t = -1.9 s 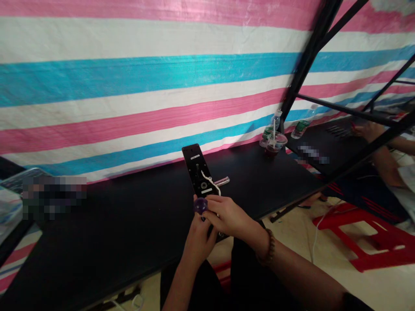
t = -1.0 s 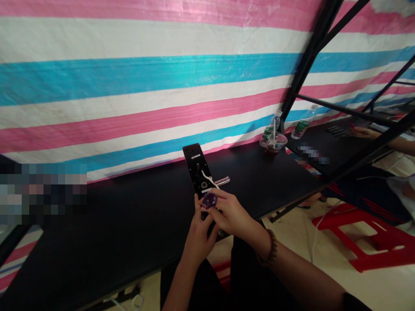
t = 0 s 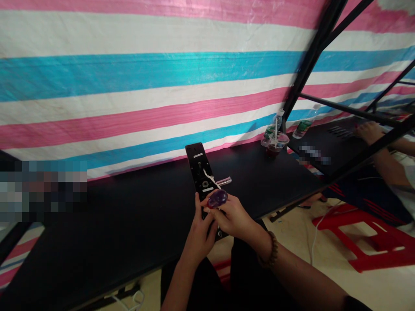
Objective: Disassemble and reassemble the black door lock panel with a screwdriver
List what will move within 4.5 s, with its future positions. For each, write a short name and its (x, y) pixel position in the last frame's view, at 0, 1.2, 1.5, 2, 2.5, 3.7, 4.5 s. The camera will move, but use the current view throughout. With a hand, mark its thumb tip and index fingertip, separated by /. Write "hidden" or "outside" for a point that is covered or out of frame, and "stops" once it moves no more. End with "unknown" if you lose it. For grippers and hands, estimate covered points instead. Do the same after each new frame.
screwdriver with purple and red handle: (213, 202) (206, 207) (202, 203) (209, 197) (212, 200) (216, 195) (222, 187)
left hand: (215, 222)/(220, 210) (215, 221)/(219, 208) (215, 221)/(223, 212) (216, 222)/(215, 203) (219, 232)/(223, 229) (231, 212)/(231, 214) (231, 206)/(229, 205)
right hand: (208, 207)/(204, 216) (205, 210)/(199, 216) (206, 210)/(201, 219) (209, 205)/(203, 211) (206, 207)/(206, 214) (214, 202)/(207, 208) (217, 194)/(206, 197)

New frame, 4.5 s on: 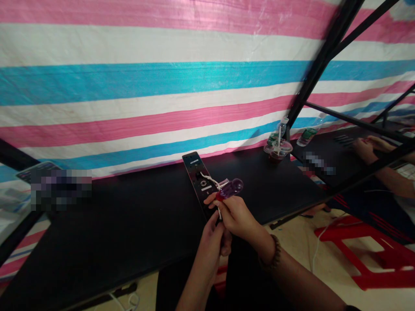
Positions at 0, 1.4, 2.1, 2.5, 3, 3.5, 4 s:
screwdriver with purple and red handle: (221, 195) (276, 196) (249, 187) (254, 186) (269, 194) (262, 183) (235, 137)
small black screw: hidden hidden (196, 208) (196, 213) (199, 218) (200, 197) hidden
left hand: (229, 216)/(228, 213) (160, 209)/(161, 210) (194, 211)/(192, 212) (195, 214)/(191, 217) (198, 217)/(192, 224) (194, 199)/(195, 197) (197, 186)/(191, 180)
right hand: (216, 202)/(205, 205) (268, 195)/(264, 197) (242, 189)/(237, 192) (244, 191)/(237, 196) (250, 199)/(242, 200) (254, 183)/(248, 186) (229, 134)/(220, 143)

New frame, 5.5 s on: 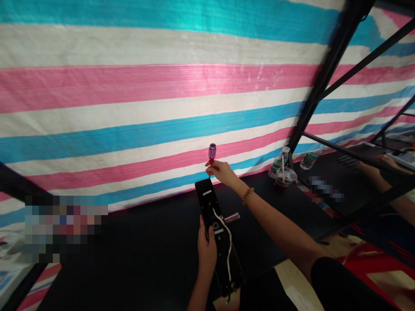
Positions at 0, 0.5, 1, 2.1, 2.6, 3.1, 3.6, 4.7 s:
screwdriver with purple and red handle: (211, 162) (207, 164) (208, 164) (209, 165) (241, 186) (242, 200) (249, 209) (249, 209)
left hand: (210, 226)/(201, 216) (209, 226)/(201, 216) (209, 227)/(201, 217) (209, 226)/(201, 216) (206, 225)/(204, 217) (186, 201)/(197, 200) (194, 192)/(202, 189) (195, 191)/(204, 189)
right hand: (208, 168)/(206, 169) (206, 171)/(203, 171) (204, 169)/(206, 171) (206, 170)/(205, 169) (239, 191)/(244, 198) (234, 197)/(235, 196) (212, 184)/(208, 192) (210, 188)/(207, 193)

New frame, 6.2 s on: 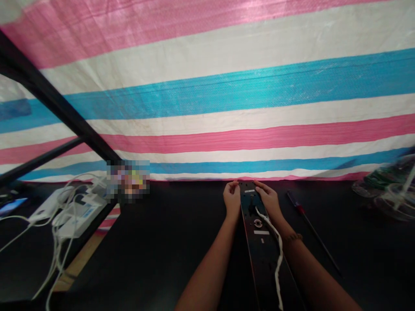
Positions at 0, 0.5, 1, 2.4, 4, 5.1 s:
left hand: (241, 185)/(238, 185) (239, 183)/(236, 182) (241, 183)/(248, 179) (241, 183)/(239, 181) unknown

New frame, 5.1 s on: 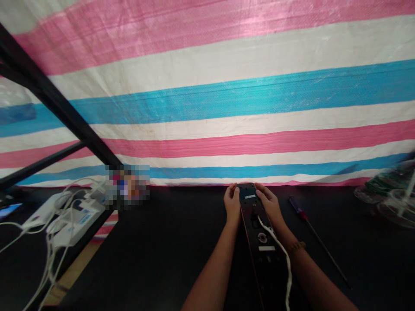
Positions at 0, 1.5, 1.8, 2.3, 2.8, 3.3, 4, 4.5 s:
black door lock panel: (265, 246) (266, 248) (266, 249) (266, 250) (267, 254) (268, 256) (266, 250) (266, 247)
left hand: (239, 187)/(238, 185) (241, 186)/(239, 186) (238, 185)/(238, 185) (239, 184)/(246, 186) (240, 185)/(250, 185) (241, 187)/(250, 185) (242, 186)/(245, 188) (239, 189)/(240, 186)

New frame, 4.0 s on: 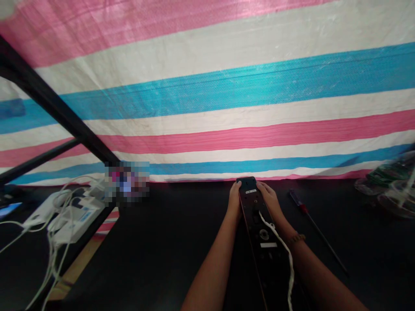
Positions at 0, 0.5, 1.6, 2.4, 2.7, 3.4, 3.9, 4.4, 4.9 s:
left hand: (242, 181)/(245, 183) (239, 184)/(240, 181) (238, 183)/(238, 181) (240, 182)/(251, 179) (240, 182)/(255, 182) (243, 181)/(244, 182) (240, 183)/(239, 179) (241, 184)/(242, 181) (239, 182)/(238, 179)
right hand: (257, 183)/(253, 184) (257, 186)/(254, 182) (259, 183)/(255, 184) (264, 183)/(255, 180) (265, 183)/(256, 179) (258, 184)/(254, 179) (257, 185)/(254, 182) (257, 186)/(257, 185) (260, 183)/(256, 184)

